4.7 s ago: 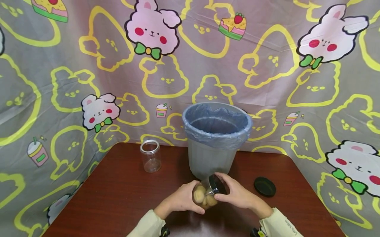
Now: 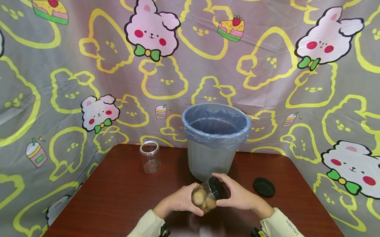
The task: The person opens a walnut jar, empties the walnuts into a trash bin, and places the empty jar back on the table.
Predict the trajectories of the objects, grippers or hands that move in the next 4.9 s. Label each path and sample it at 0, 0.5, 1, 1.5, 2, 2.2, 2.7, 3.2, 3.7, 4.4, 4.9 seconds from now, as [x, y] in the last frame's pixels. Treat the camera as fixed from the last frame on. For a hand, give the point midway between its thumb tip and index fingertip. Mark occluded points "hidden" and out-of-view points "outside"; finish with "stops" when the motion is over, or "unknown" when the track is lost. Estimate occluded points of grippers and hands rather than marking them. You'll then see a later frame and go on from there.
clear plastic jar: [205, 196] [205, 196] [205, 197] [205, 197] [205, 196] [204, 195] [204, 194] [203, 193] [201, 191] [199, 188] [197, 187]
black jar lid: [217, 188] [217, 187] [218, 188] [218, 188] [220, 186] [221, 185] [223, 185] [225, 185] [227, 186] [232, 187] [234, 188]
bunch of walnuts: [203, 199] [203, 200] [204, 201] [202, 201] [202, 199] [201, 198] [201, 197] [199, 196] [196, 194] [194, 192] [192, 191]
left hand: [203, 203] [203, 203] [203, 204] [203, 203] [202, 202] [202, 201] [201, 200] [199, 199] [197, 197] [194, 194] [192, 193]
right hand: [214, 188] [214, 186] [214, 189] [215, 188] [217, 185] [218, 185] [219, 186] [221, 185] [224, 185] [227, 186] [228, 187]

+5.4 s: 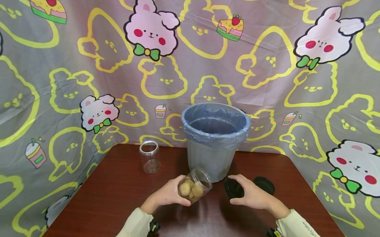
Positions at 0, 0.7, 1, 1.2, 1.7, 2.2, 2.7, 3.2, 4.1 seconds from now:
black jar lid: [234, 189] [235, 191] [235, 191] [236, 192] [236, 194] [237, 197] [237, 200] stops
right hand: [228, 189] [229, 191] [230, 192] [230, 192] [231, 194] [232, 197] [233, 200] [233, 201] [233, 203]

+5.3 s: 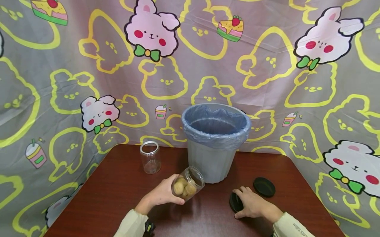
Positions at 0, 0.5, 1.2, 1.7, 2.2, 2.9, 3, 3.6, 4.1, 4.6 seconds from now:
clear plastic jar: [188, 184] [187, 182] [185, 179] [181, 170] [175, 154] [170, 138] [171, 135] [176, 127] [180, 121] [181, 113]
bunch of walnuts: [184, 188] [183, 186] [182, 183] [177, 174] [171, 158] [167, 142] [168, 139] [173, 131] [176, 125] [178, 117]
right hand: [233, 204] [233, 205] [232, 196] [240, 174] [251, 149] [255, 123] [254, 122] [247, 121] stops

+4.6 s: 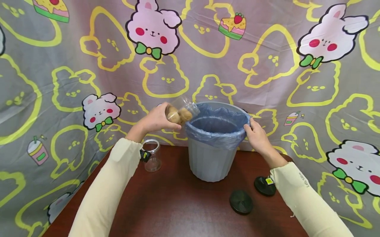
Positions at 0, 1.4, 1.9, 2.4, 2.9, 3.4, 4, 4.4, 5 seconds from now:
clear plastic jar: [182, 111] [187, 106] [187, 105] [188, 104] [189, 107] [190, 105] [190, 107] stops
bunch of walnuts: [179, 115] [184, 109] [184, 108] [185, 108] [187, 110] [189, 107] [189, 109] stops
left hand: [176, 119] [180, 113] [179, 110] [179, 108] [180, 107] [180, 106] [181, 108] stops

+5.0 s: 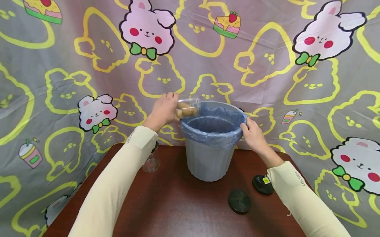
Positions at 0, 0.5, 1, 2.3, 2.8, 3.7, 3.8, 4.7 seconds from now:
clear plastic jar: [187, 108] [190, 109] [193, 103] [194, 106] [193, 105] [206, 109] [205, 107] [206, 111]
left hand: [178, 109] [179, 107] [181, 100] [184, 96] [186, 95] [202, 95] [199, 93] [201, 97]

